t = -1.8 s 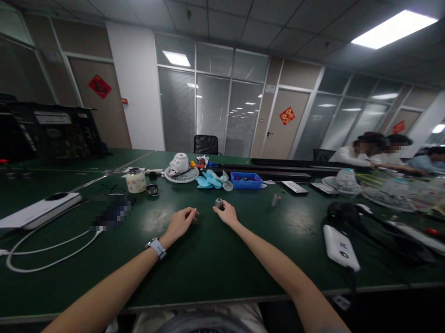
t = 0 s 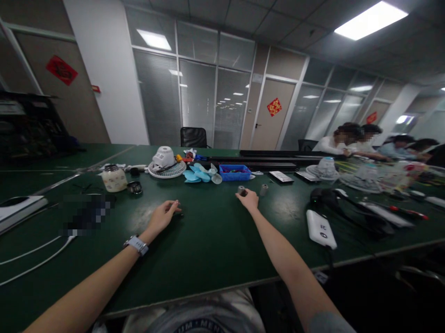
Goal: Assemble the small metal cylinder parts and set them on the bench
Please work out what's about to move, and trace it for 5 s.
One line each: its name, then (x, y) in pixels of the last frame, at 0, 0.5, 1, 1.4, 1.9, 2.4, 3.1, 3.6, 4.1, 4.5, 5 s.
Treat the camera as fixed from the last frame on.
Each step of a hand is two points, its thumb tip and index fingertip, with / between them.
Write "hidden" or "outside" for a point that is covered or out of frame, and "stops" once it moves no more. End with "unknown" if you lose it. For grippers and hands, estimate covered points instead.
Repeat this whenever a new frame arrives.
small metal cylinder: (241, 191) (248, 191) (254, 191) (254, 191) (254, 191) (256, 191) (253, 188) stops
small metal cylinder: (264, 190) (264, 190) (264, 190) (264, 190) (264, 190) (264, 190) (264, 190) (265, 193) (220, 202) (199, 216) (197, 214)
left hand: (180, 202)/(179, 205) (169, 201)/(174, 201) (168, 206)/(171, 212) (169, 207)/(169, 216) (170, 208)/(168, 216) (171, 208)/(168, 216) (171, 208)/(169, 216) (171, 209)/(169, 217) (184, 209)/(187, 210) (196, 208)/(196, 202) (182, 210)/(179, 199)
right hand: (237, 194)/(241, 192) (234, 189)/(242, 179) (184, 217)/(184, 216) (256, 183)/(255, 182) (258, 185)/(256, 184) (254, 193)/(259, 186) (262, 190)/(270, 184) (260, 193)/(266, 191) (215, 206)/(222, 202) (189, 222)/(197, 214) (192, 221)/(198, 214)

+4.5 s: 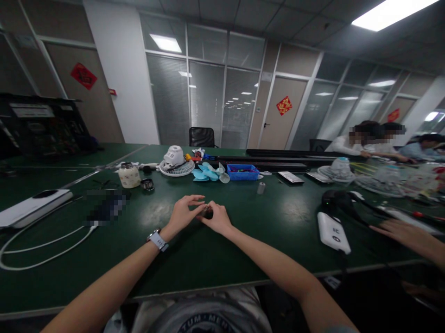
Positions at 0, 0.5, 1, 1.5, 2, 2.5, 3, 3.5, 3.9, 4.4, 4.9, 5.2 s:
small metal cylinder: (208, 213) (206, 212) (213, 206) (266, 193) (267, 194) (268, 194) (268, 194) (268, 194) (268, 194) (269, 192) stops
tiny dark metal insert: hidden hidden (190, 212) (190, 212) (190, 212) (190, 212) (237, 187) (269, 188) (269, 188) hidden hidden hidden
left hand: (205, 205)/(205, 199) (191, 207)/(189, 196) (184, 198)/(183, 195) (182, 198)/(182, 199) (178, 196)/(174, 194) (179, 197)/(175, 195) (180, 197)/(179, 197) (181, 198)/(180, 198) (181, 198)/(180, 198) (182, 199)/(182, 199) (184, 201)/(183, 200) (184, 203)/(183, 201)
right hand: (198, 218)/(205, 211) (200, 218)/(207, 211) (208, 214)/(213, 206) (262, 196)/(267, 193) (252, 193)/(264, 181) (185, 226)/(185, 214) (240, 189)/(238, 185) (270, 188)/(270, 186) (271, 189)/(271, 187) (267, 194)/(269, 186) (261, 188)/(268, 182) (260, 187)/(265, 185)

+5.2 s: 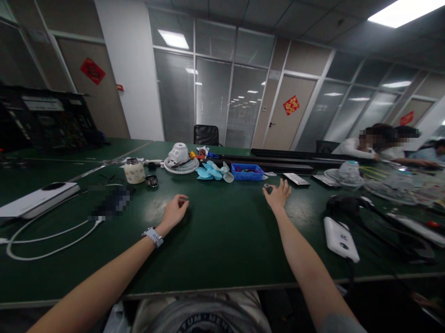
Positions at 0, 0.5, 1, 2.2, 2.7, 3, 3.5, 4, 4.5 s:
small metal cylinder: (268, 190) (220, 200) (205, 208) (203, 207) (220, 199) (260, 191) (264, 189) stops
left hand: (188, 201)/(187, 199) (198, 203)/(196, 196) (202, 201)/(202, 194) (195, 208)/(194, 198) (186, 193)/(187, 203) (188, 196)/(186, 208) stops
right hand: (265, 188)/(270, 187) (219, 201)/(224, 197) (199, 211)/(204, 208) (199, 213)/(204, 206) (216, 207)/(221, 198) (254, 194)/(259, 189) (262, 194)/(266, 189) (198, 213)/(199, 204) (194, 212)/(194, 207)

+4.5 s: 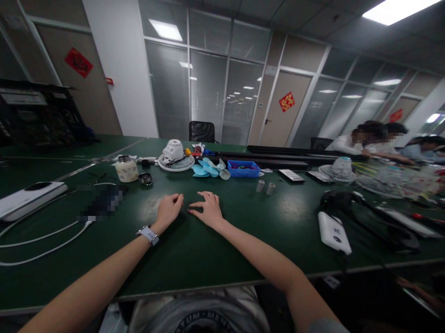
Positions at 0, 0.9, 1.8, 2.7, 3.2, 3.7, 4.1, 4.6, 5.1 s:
small metal cylinder: (270, 189) hidden hidden hidden (272, 187) (245, 195) (207, 205) (203, 204) (200, 204)
left hand: (182, 195)/(181, 206) (183, 196)/(182, 207) (184, 196)/(183, 207) (185, 197)/(183, 208) (185, 197)/(183, 208) (188, 198)/(186, 210) (201, 202)/(202, 197) (201, 199)/(198, 195) (192, 204)/(185, 202)
right hand: (190, 211)/(190, 205) (264, 180)/(262, 178) (263, 181)/(260, 179) (263, 182)/(261, 179) (269, 184)/(273, 183) unknown

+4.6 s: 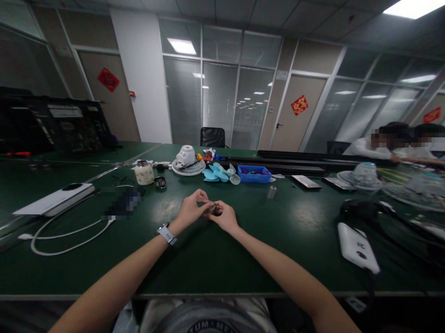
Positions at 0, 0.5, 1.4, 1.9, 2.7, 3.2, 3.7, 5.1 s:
small metal cylinder: (214, 209) (211, 209) (280, 197) (283, 195) stops
tiny dark metal insert: hidden hidden (201, 212) (201, 212) (236, 198) (281, 192) (281, 193) hidden
left hand: (212, 204)/(208, 199) (203, 208)/(197, 206) (192, 204)/(195, 210) stops
right hand: (206, 215)/(210, 207) (205, 216)/(210, 206) (275, 199)/(281, 196) (269, 190)/(282, 185) (238, 197)/(238, 196) (284, 191)/(284, 192) (283, 192)/(283, 192) (263, 196)/(269, 196)

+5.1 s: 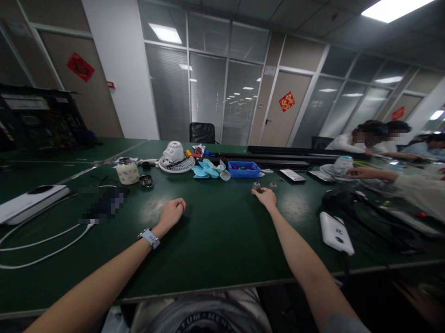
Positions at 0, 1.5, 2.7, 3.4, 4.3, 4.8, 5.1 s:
small metal cylinder: (257, 187) (204, 208) (258, 188) hidden (258, 187) stops
left hand: (181, 206)/(184, 210) (194, 208)/(191, 197) unknown
right hand: (253, 190)/(258, 190) (198, 216)/(207, 210) (255, 191)/(260, 192) (249, 189)/(256, 181) (257, 178)/(256, 178) (262, 179)/(260, 181) (261, 180)/(260, 181)

